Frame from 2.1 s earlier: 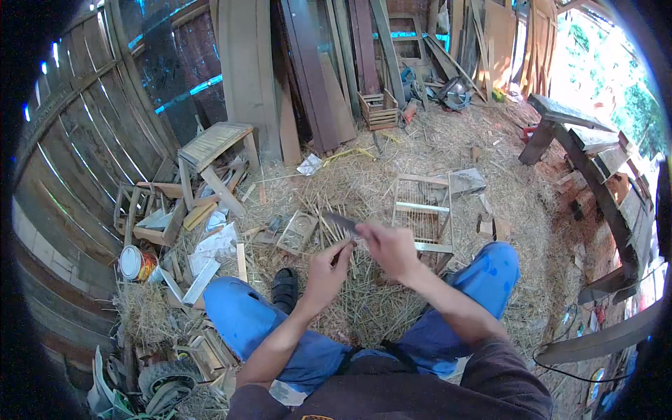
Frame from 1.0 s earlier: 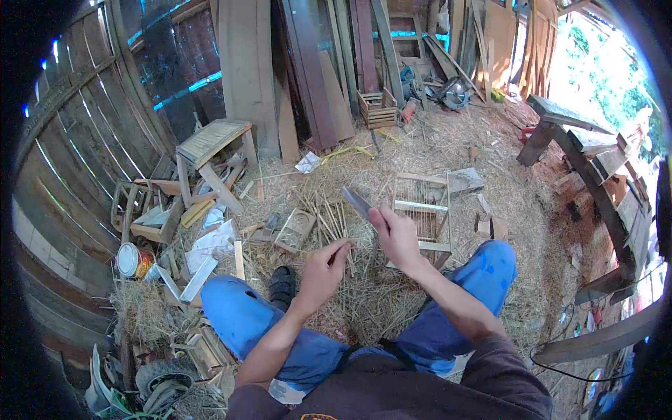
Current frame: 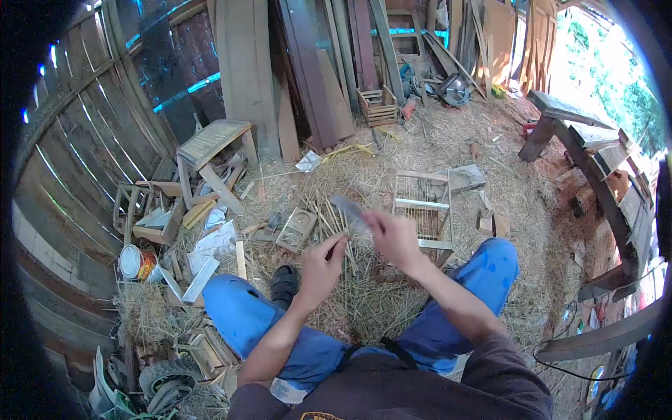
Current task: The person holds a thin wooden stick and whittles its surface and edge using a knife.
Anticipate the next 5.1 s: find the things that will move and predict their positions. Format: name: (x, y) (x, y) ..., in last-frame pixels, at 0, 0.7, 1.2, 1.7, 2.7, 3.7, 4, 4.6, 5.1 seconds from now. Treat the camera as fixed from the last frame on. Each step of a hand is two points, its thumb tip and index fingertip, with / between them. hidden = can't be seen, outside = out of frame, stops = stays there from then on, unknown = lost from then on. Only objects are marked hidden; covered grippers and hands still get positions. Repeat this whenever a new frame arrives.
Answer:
knife: (357, 214) (366, 195) (348, 224) (375, 193) (379, 187) (347, 225) (368, 207) (363, 201) (376, 194)
right hand: (371, 218)/(370, 216) (370, 199)/(377, 204) (357, 225)/(365, 227) (380, 202)/(386, 209) (387, 192)/(391, 200) (361, 224)/(367, 226) (375, 211)/(384, 215) (372, 205)/(380, 211) (382, 198)/(386, 204)

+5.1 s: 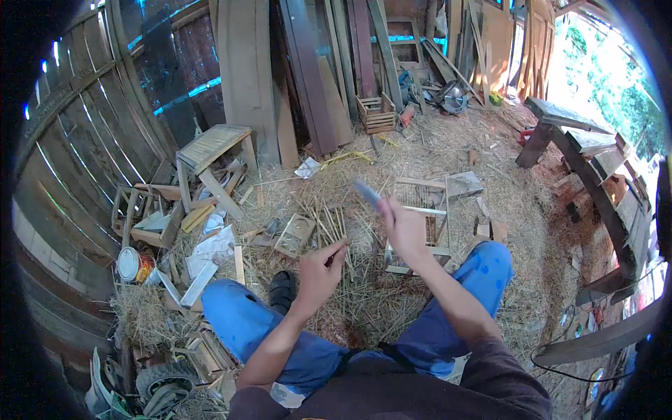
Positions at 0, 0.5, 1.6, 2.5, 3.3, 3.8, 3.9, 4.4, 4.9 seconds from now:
knife: (375, 201) (363, 217) (356, 222) (367, 213) (387, 189) (374, 203) (372, 201) (392, 190) (359, 222)
right hand: (380, 204)/(385, 210) (369, 221)/(376, 226) (366, 221)/(369, 227) (359, 219)/(374, 225) (389, 195)/(394, 206) (383, 210)/(383, 211) (383, 207)/(381, 207) (395, 196)/(393, 203) (373, 224)/(373, 222)

